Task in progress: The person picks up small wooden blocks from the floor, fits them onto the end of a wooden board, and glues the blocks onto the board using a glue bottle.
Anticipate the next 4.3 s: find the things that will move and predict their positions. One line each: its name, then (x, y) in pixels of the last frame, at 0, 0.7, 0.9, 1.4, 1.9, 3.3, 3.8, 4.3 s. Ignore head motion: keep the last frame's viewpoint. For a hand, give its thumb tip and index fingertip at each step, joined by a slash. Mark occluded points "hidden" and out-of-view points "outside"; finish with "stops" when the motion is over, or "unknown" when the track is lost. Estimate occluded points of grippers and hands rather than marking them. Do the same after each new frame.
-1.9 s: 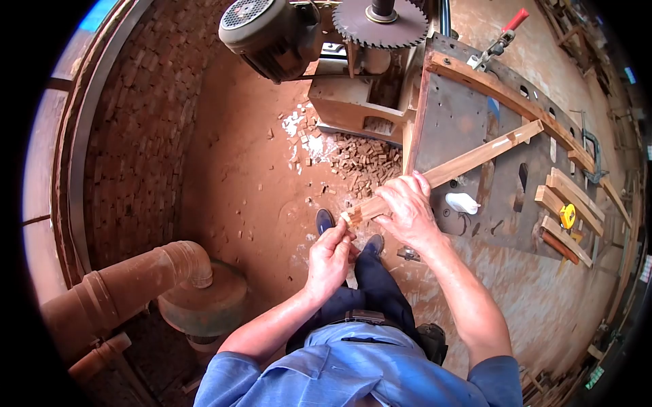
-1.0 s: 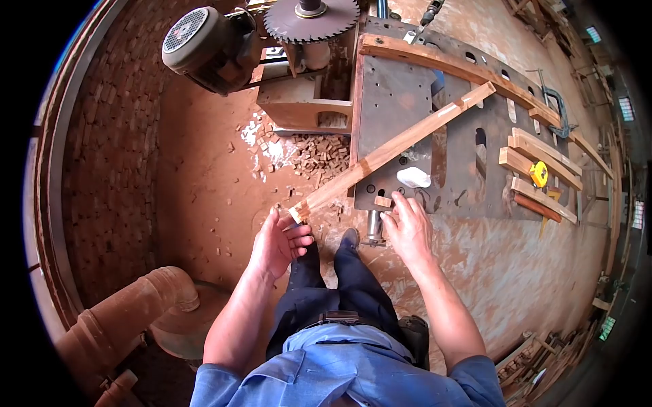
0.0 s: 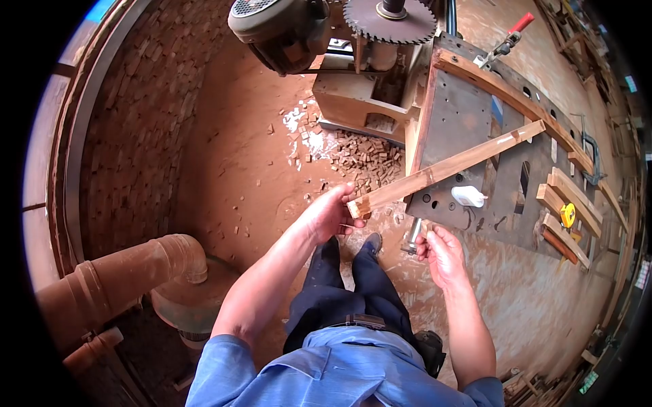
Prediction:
long wooden board: (450, 167) (455, 160) (455, 161) (455, 171) (442, 179) stops
small wooden block: (426, 228) (424, 234) (424, 234) (412, 225) (384, 233) (354, 245) (352, 242) (349, 231)
left hand: (350, 184)/(364, 202) (365, 181)/(364, 171) (361, 185)/(359, 162) (358, 208)/(354, 175) (371, 240)/(371, 223) (353, 259)/(351, 238) (351, 254)/(345, 234) (349, 244)/(344, 222)
right hand: (429, 233)/(422, 232) (425, 240)/(420, 237) (426, 240)/(420, 236) (412, 237)/(410, 229) (383, 243)/(391, 228) (362, 250)/(361, 240) (360, 246)/(355, 241) (362, 243)/(356, 236)

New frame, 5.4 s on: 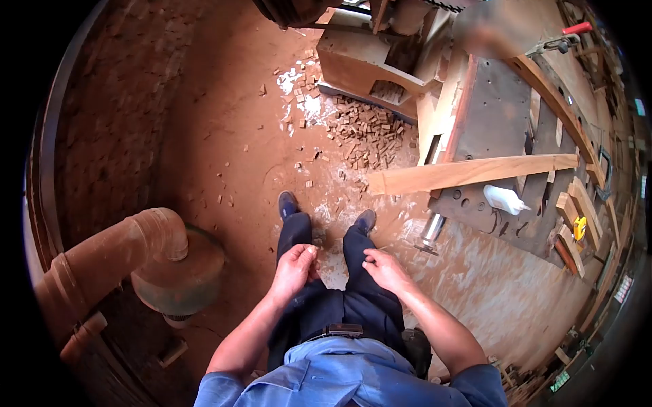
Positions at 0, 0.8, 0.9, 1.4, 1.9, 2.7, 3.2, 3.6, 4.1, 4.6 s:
small wooden block: hidden (256, 231) (263, 230) (271, 225) hidden hidden hidden hidden hidden hidden
left hand: (313, 247)/(317, 255) (258, 235)/(257, 227) (266, 232)/(264, 228) (272, 231)/(271, 221) (262, 222)/(260, 213) (269, 222)/(266, 213) stops
right hand: (364, 263)/(365, 252) (328, 202)/(331, 203) (332, 194)/(334, 195) (349, 160)/(352, 160) (353, 145)/(359, 142) (342, 144)/(348, 134) (348, 136)/(353, 132) (348, 137)/(352, 130) (335, 144)/(334, 141) (324, 147)/(327, 144)

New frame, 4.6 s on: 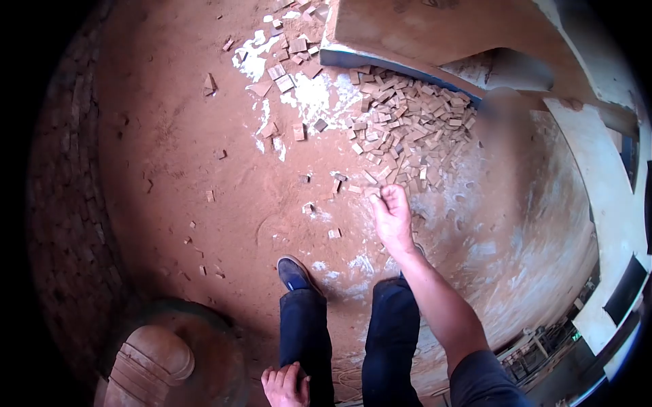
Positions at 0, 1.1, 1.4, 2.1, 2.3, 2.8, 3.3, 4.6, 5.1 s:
small wooden block: (374, 192) (465, 355) outside hidden hidden hidden hidden hidden hidden
left hand: (308, 380)/(296, 365) (314, 393)/(310, 381) outside unknown
right hand: (370, 197)/(376, 189) (472, 362)/(476, 335) outside unknown

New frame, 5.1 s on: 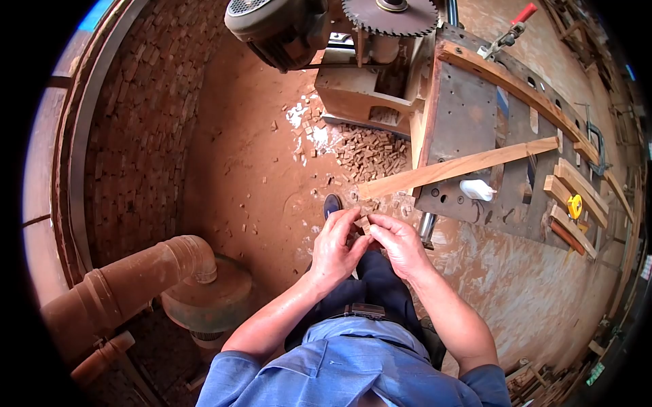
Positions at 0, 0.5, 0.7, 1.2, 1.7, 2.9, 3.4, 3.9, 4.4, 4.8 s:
small wooden block: (362, 225) (359, 211) (361, 196) (357, 195) (358, 196) hidden hidden hidden hidden hidden
small wooden block: (366, 224) (365, 209) (364, 193) hidden hidden hidden hidden hidden hidden hidden
white glue bottle: (477, 189) (477, 189) (477, 189) (477, 189) (477, 189) (479, 191) (442, 196) (434, 189) (420, 209) (408, 216)
left hand: (365, 237)/(360, 212) (359, 219)/(354, 196) (361, 208)/(356, 185) (364, 202)/(360, 180) (364, 202)/(363, 180) (363, 201)/(363, 180) (368, 201)/(369, 180) stops
right hand: (372, 227)/(363, 218) (379, 220)/(371, 214) (390, 226)/(383, 223) (398, 231)/(392, 228) (427, 227)/(422, 220) (475, 197)/(482, 184) (435, 206)/(438, 188) (427, 199)/(432, 178) (418, 220)/(416, 203) (405, 225)/(407, 214)

